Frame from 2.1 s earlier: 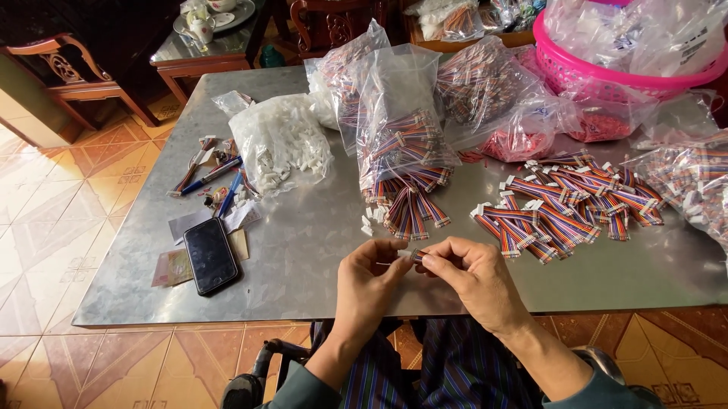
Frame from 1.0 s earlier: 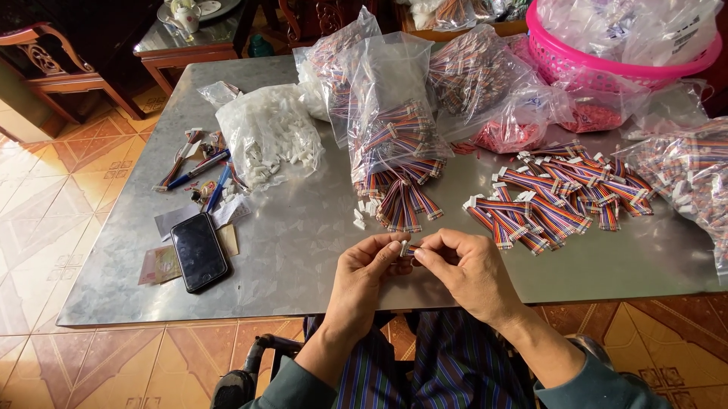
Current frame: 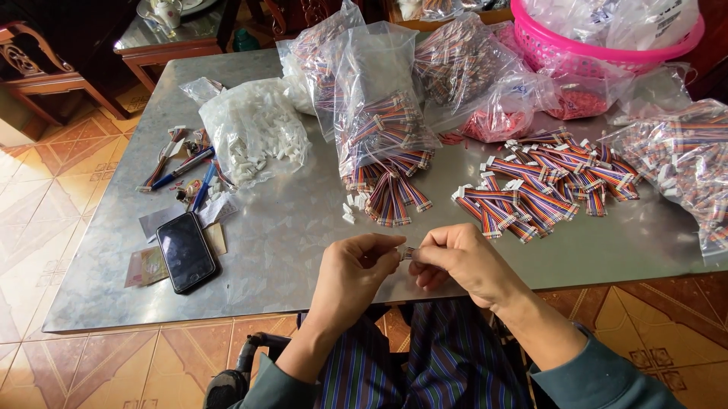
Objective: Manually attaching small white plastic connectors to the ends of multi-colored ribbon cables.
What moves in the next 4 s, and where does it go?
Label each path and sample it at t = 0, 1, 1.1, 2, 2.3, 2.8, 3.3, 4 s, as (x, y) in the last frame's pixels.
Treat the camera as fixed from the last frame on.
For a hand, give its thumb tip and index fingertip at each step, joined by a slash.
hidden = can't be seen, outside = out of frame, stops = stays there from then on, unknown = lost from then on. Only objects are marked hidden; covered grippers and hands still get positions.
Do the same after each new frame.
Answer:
multi-colored ribbon cable: (419, 256) (413, 252) (413, 251) (405, 251) (404, 253) (404, 251) (473, 205) hidden
small white plastic connector: (404, 251) (401, 250) (401, 250) (395, 247) (400, 243) (398, 241) (457, 194) hidden
left hand: (399, 256)/(402, 241) (399, 254)/(404, 239) (398, 254)/(405, 239) (392, 239)/(395, 257) (399, 241)/(402, 256) (391, 232)/(399, 246) (423, 223)/(390, 215) (366, 213)/(368, 215)
right hand: (411, 257)/(416, 270) (410, 257)/(417, 271) (411, 260)/(415, 271) (401, 253)/(402, 259) (402, 249)/(403, 262) (399, 251)/(397, 261) (463, 206)/(469, 190) (445, 215)/(444, 212)

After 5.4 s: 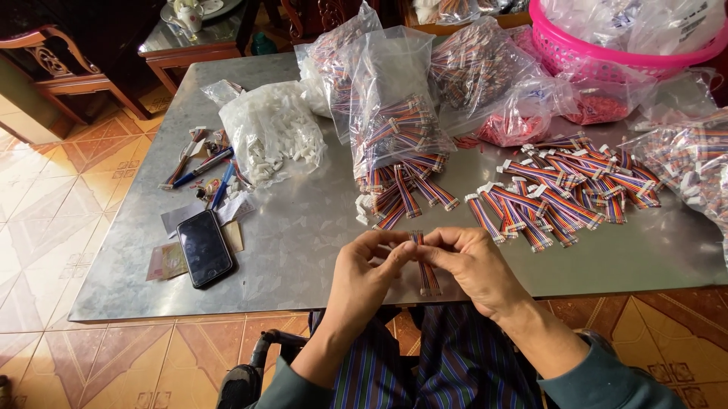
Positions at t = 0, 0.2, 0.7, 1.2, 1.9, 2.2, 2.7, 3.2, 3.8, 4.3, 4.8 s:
multi-colored ribbon cable: (425, 264) (420, 274) (411, 254) (425, 237) (420, 241) (414, 242) (411, 246) (412, 246) (412, 246) (412, 247) (418, 251)
small white plastic connector: hidden hidden hidden hidden (392, 243) (399, 240) (401, 241) (402, 243) (402, 243) (403, 245) (407, 248)
left hand: (414, 248)/(409, 243) (421, 245)/(418, 243) (413, 240)/(409, 248) (356, 224)/(362, 217) (399, 249)/(397, 239) (394, 235)/(403, 230) (396, 233)/(404, 231) (399, 236)/(406, 235) (397, 236)/(405, 235) (397, 237)/(405, 235) (404, 252)/(408, 237)
right hand: (405, 249)/(408, 254) (396, 260)/(400, 267) (406, 254)/(402, 262) (420, 238)/(419, 245) (415, 242)/(418, 252) (414, 242)/(415, 253) (410, 248)/(412, 257) (415, 250)/(418, 261) (414, 247)/(418, 262) (416, 249)/(422, 265) (418, 254)/(420, 263)

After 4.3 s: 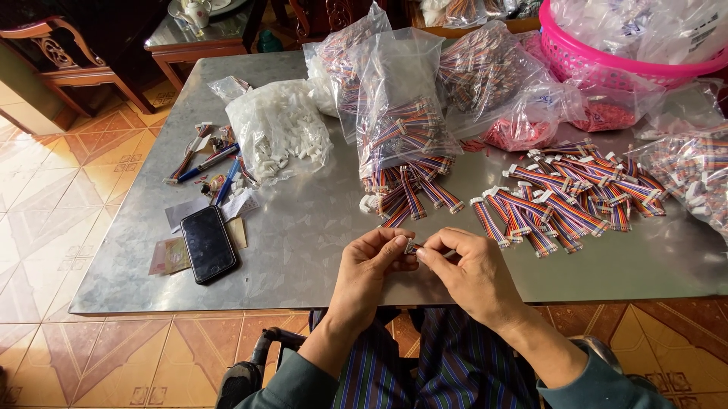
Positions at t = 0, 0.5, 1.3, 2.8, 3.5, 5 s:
multi-colored ribbon cable: (419, 248) (425, 253) (423, 253) (423, 250) (419, 257) (492, 219)
left hand: (404, 237)/(412, 236) (410, 252)/(415, 238) (408, 256)/(414, 241) (403, 238)/(411, 238) (410, 243)/(411, 262) (406, 216)/(409, 217)
right hand: (423, 251)/(428, 267) (424, 255)/(426, 264) (423, 253)/(420, 261) (416, 256)/(414, 264) (418, 251)/(416, 261) (463, 213)/(467, 213)

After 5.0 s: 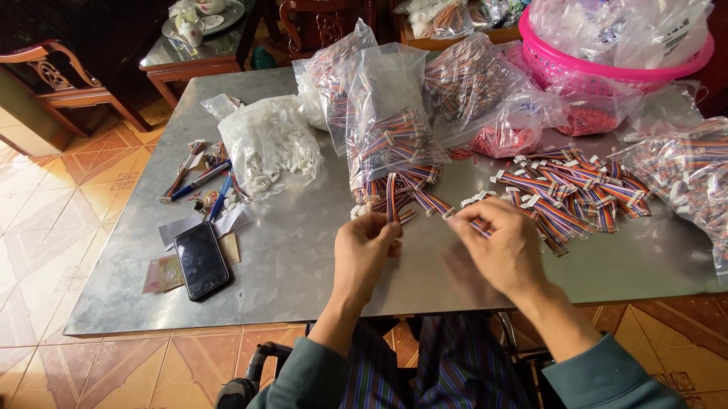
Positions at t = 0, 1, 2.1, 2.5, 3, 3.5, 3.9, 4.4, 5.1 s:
multi-colored ribbon cable: (391, 200) (420, 276) (403, 264) (419, 243) (416, 247) (406, 255) (407, 255) (413, 262) (412, 264)
small white plastic connector: hidden hidden hidden (355, 217) (373, 232) (395, 250) (397, 252) (402, 259) (402, 262)
left hand: (395, 226)/(398, 227) (410, 283)/(415, 281) (398, 251)/(394, 264) (356, 226)/(356, 211) (382, 242)/(378, 239) (390, 249)/(397, 240) (392, 250)/(402, 242) (399, 256)/(407, 248) (400, 265)/(404, 251)
right hand: (451, 221)/(455, 221) (409, 265)/(408, 269) (404, 258)/(399, 267) (417, 242)/(418, 252) (414, 245)/(415, 257) (414, 254)/(410, 264) (412, 258)/(413, 266) (414, 260)/(420, 277) (411, 260)/(412, 274)

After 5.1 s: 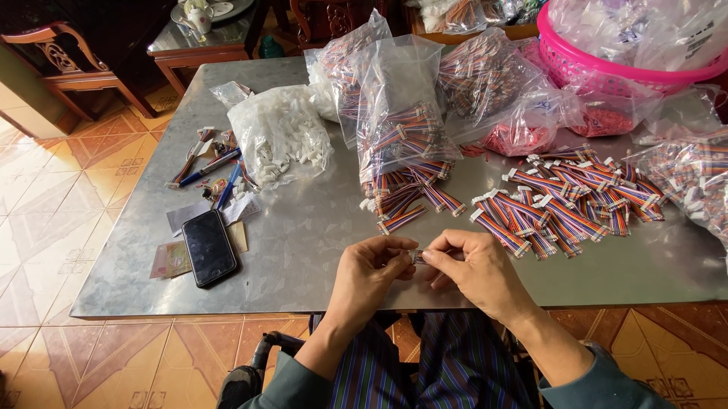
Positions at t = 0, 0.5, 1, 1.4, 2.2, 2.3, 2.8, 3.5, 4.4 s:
multi-colored ribbon cable: (422, 258) (423, 257) (422, 254) (418, 257) (420, 258) (421, 258) (492, 220) (491, 227) (491, 227)
small white plastic connector: (412, 256) (413, 255) (411, 253) (411, 250) (412, 251) (413, 251) (479, 216) (473, 205) (473, 205)
multi-colored ribbon cable: (402, 219) (402, 219) (402, 219) (402, 219) (402, 219) (402, 219) (410, 214) (420, 232) (423, 283)
left hand: (409, 259)/(413, 245) (408, 259)/(414, 244) (407, 257)/(412, 244) (403, 245)/(411, 245) (407, 242)/(408, 263) (408, 244)/(409, 263) (396, 236)/(397, 229) (421, 257)/(405, 227) (420, 258)/(418, 260)
right hand: (421, 254)/(421, 268) (420, 261)/(424, 274) (417, 261)/(421, 266) (416, 260)/(415, 265) (413, 260)/(413, 271) (414, 260)/(413, 274) (482, 229)/(488, 209) (414, 255)/(409, 256) (410, 268)/(407, 274)

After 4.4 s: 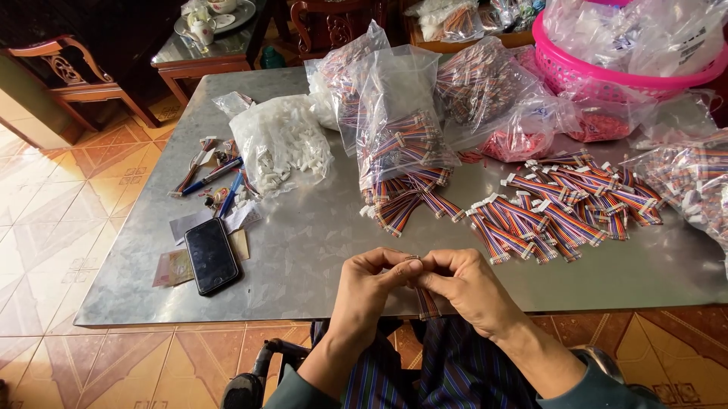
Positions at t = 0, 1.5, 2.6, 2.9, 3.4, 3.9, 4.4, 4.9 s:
multi-colored ribbon cable: (423, 290) (426, 250) (416, 254) (418, 257) (419, 261) (422, 265) stops
small white plastic connector: hidden hidden (405, 250) (407, 253) (409, 257) (411, 263) stops
left hand: (420, 264)/(418, 267) (358, 216)/(353, 217) (400, 249)/(407, 240) (402, 250)/(409, 242) (405, 252)/(412, 246) (412, 263)/(414, 249) (411, 271)/(417, 255) (409, 269)/(416, 253)
right hand: (410, 274)/(407, 280) (421, 250)/(422, 261) (418, 257)/(422, 267) (421, 256)/(425, 267) (420, 261)/(425, 279) (427, 269)/(429, 286) (425, 273)/(429, 286) (422, 271)/(423, 280)

